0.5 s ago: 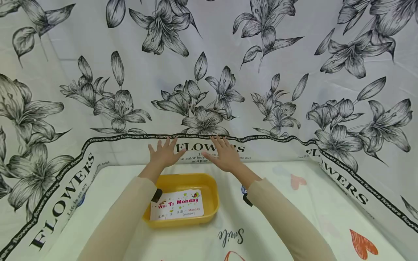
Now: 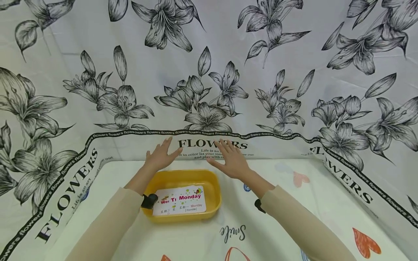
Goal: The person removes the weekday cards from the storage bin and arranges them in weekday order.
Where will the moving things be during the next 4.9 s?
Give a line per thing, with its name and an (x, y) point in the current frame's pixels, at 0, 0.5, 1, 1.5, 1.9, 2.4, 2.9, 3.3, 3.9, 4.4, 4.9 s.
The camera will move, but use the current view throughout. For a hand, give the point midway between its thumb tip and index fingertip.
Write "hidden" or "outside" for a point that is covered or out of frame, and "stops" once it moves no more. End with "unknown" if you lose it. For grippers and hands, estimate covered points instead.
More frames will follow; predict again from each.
left hand: (171, 143) (160, 160) (150, 172) (144, 183) (142, 191) (140, 194) (139, 197) stops

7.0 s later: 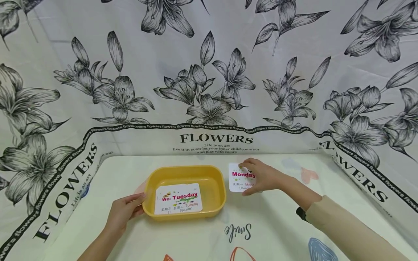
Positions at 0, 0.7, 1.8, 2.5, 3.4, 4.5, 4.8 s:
Monday card: (244, 178) (233, 181) stops
right hand: (236, 181) (227, 184) (232, 186) (234, 184) (204, 174) (178, 196) (176, 200)

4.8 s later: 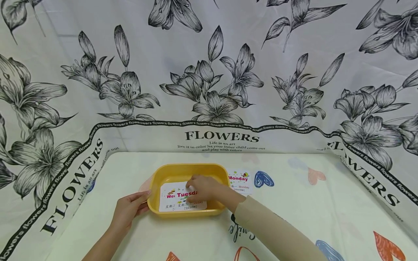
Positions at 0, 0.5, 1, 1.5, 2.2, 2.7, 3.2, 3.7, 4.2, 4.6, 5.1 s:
Tuesday card: (190, 196) (188, 196) (189, 195) (190, 189) (202, 184) (225, 179) (245, 179) (254, 182) (267, 183) stops
right hand: (181, 198) (181, 200) (182, 200) (183, 193) (195, 188) (219, 183) (240, 183) (249, 187) (263, 187) stops

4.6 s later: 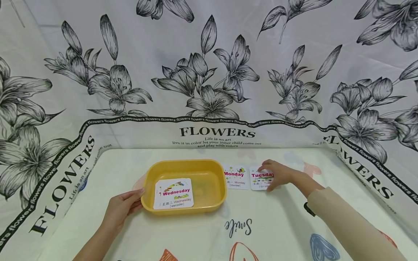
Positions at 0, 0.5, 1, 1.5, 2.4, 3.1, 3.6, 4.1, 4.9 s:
right hand: (259, 182) (257, 182) (256, 180) (261, 184) (227, 172) (192, 173) (182, 186) (168, 192) (165, 197)

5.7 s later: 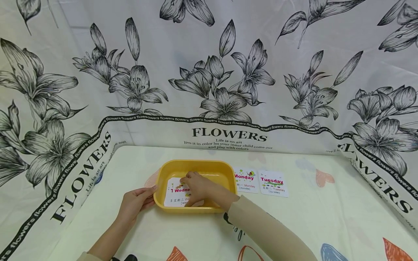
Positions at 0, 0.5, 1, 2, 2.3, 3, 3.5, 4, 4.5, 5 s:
Wednesday card: (187, 192) (187, 191) (192, 187) (216, 182) (226, 181) (255, 186) (270, 188) (286, 191) (299, 190) (306, 186)
right hand: (177, 196) (177, 193) (182, 190) (206, 185) (214, 184) (244, 188) (259, 191) (275, 195) (288, 192) (296, 189)

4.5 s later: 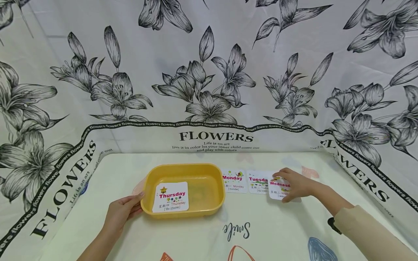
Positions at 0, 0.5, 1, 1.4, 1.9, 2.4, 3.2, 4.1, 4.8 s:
Wednesday card: (283, 187) (291, 182) stops
right hand: (274, 190) (282, 187) (279, 186) (277, 183) (269, 184) (240, 174) (199, 175) (169, 194) (163, 199)

